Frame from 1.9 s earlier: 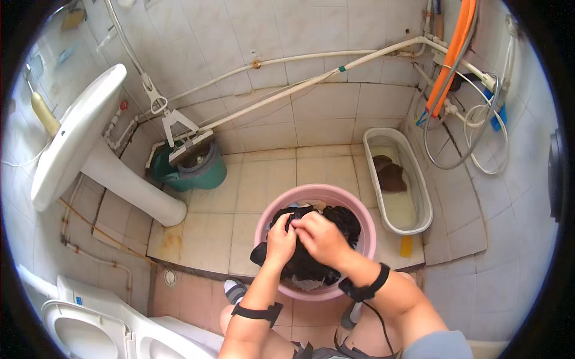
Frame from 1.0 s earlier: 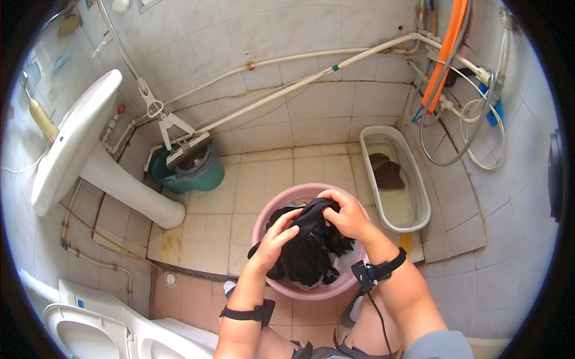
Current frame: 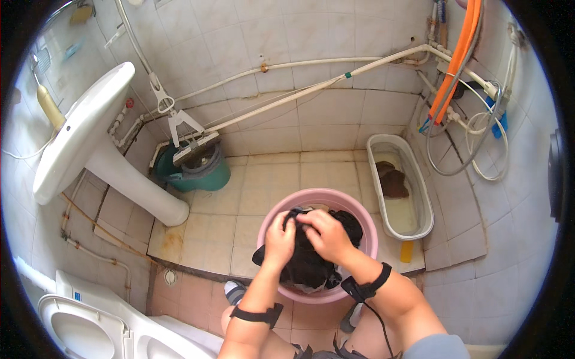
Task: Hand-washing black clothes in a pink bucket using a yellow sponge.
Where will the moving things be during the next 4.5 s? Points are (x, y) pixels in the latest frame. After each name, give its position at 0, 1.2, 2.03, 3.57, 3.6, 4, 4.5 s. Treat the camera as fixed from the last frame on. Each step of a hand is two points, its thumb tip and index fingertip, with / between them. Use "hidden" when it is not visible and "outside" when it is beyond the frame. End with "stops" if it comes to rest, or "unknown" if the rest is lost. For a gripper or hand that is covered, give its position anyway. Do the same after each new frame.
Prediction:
large black garment: (304, 256) (309, 245) (304, 254) (310, 261) (306, 262) (311, 259) (316, 254)
left hand: (291, 219)/(291, 212) (288, 217)/(291, 213) (284, 219)/(299, 222) (297, 226)/(296, 220) (295, 225)/(294, 220) (300, 229)/(301, 223) (315, 242)/(304, 213)
right hand: (307, 229)/(302, 217) (344, 207)/(341, 201) (329, 230)/(328, 241) (301, 223)/(300, 215) (298, 225)/(297, 218) (308, 214)/(309, 208) (318, 216)/(310, 210)

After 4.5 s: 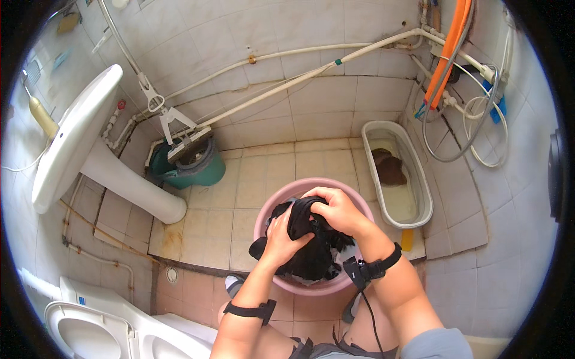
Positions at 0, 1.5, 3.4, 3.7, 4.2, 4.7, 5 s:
large black garment: (310, 247) (299, 247) (302, 248) (303, 243) (301, 243) (292, 254) (296, 256)
left hand: (309, 234)/(296, 206) (287, 221)/(288, 209) (294, 222)/(294, 213) (288, 225)/(293, 217) (293, 220)/(299, 216) (286, 218)/(287, 212) (287, 219)/(288, 212)
right hand: (309, 208)/(301, 203) (303, 214)/(298, 202) (301, 221)/(292, 211) (312, 214)/(299, 206) (313, 214)/(304, 208) (295, 223)/(290, 212) (290, 221)/(288, 213)

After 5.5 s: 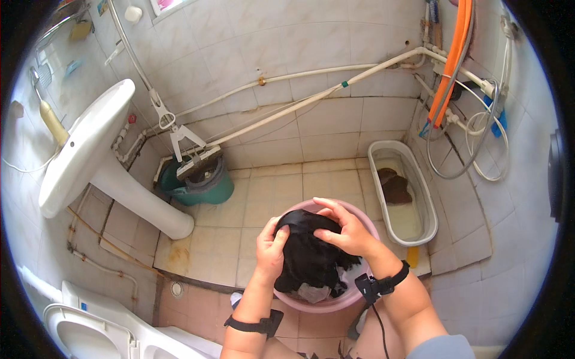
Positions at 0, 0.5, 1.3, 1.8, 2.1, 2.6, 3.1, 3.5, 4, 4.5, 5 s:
large black garment: (307, 251) (314, 262) (308, 269) (303, 275) (304, 262) (312, 260) (301, 276) (303, 270) (303, 259) (311, 260) (304, 268)
left hand: (287, 227)/(291, 218) (311, 239)/(314, 230) (300, 237)/(301, 230) (297, 240)/(295, 234) (289, 236)/(292, 228) (305, 235)/(304, 223) (292, 238)/(293, 228) (292, 236)/(293, 225) (279, 232)/(280, 222) (306, 237)/(304, 222) (297, 235)/(296, 225)
right hand: (319, 228)/(315, 210) (329, 225)/(319, 212) (307, 237)/(298, 225) (307, 242)/(295, 232) (321, 234)/(313, 222) (323, 225)/(315, 209) (296, 240)/(291, 232) (301, 235)/(299, 227) (326, 236)/(317, 231) (322, 222)/(319, 206) (308, 239)/(298, 227)

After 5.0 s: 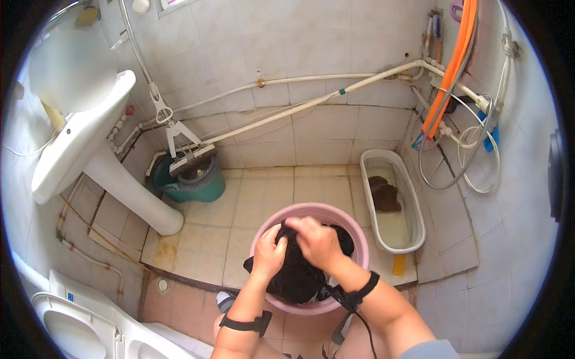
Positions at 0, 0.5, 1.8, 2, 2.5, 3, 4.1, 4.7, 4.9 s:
left hand: (287, 237)/(287, 227) (282, 236)/(283, 224) (292, 243)/(289, 220) (304, 245)/(294, 216) (298, 243)/(297, 228) (293, 250)/(289, 239) (287, 242)/(291, 236) (285, 239)/(288, 228) (284, 238)/(286, 229)
right hand: (297, 241)/(289, 229) (298, 241)/(288, 229) (317, 224)/(316, 215) (315, 222)/(313, 215) (311, 232)/(305, 215) (313, 229)/(308, 234) (304, 235)/(298, 232) (292, 236)/(289, 224) (289, 235)/(287, 225)

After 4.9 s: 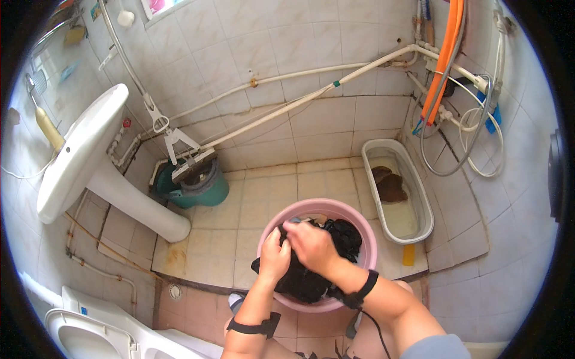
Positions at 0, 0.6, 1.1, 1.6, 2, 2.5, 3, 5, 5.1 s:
large black garment: (299, 273) (300, 259) (298, 274) (295, 254) (293, 253) (319, 244) (312, 253) (307, 246) (309, 246)
left hand: (289, 236)/(290, 226) (284, 239)/(283, 228) (287, 244)/(292, 230) (267, 223)/(265, 212) (257, 226)/(252, 207) (313, 254)/(300, 222) (304, 245)/(301, 233) (318, 257)/(291, 224) (319, 261)/(294, 227)
right hand: (293, 232)/(290, 223) (312, 225)/(309, 218) (296, 236)/(296, 227) (314, 232)/(317, 222) (310, 250)/(309, 244) (339, 208)/(331, 206) (315, 233)/(307, 221) (320, 198)/(319, 205) (319, 197)/(319, 205)

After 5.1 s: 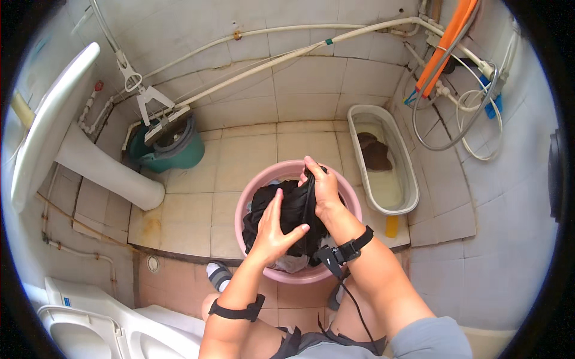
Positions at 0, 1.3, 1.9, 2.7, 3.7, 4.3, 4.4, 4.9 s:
large black garment: (295, 213) (257, 177) (261, 144) (288, 205) (273, 213) stops
long narrow black garment: (335, 200) (335, 200) (324, 205) (324, 210) (357, 95) (326, 148) (321, 171) (312, 213)
left hand: (306, 229)/(278, 190) (203, 143)/(192, 125) (204, 83)/(188, 62) (288, 235)/(286, 203) (284, 221)/(275, 197) (307, 212)/(305, 207) (294, 210)/(299, 206) (281, 204)/(292, 200)
right hand: (307, 159)/(306, 168) (304, 191)/(302, 189) (325, 218)/(330, 204) (326, 220)/(332, 217) outside/(373, 5) (326, 100)/(327, 100) (316, 139)/(322, 135) (312, 201)/(318, 182)

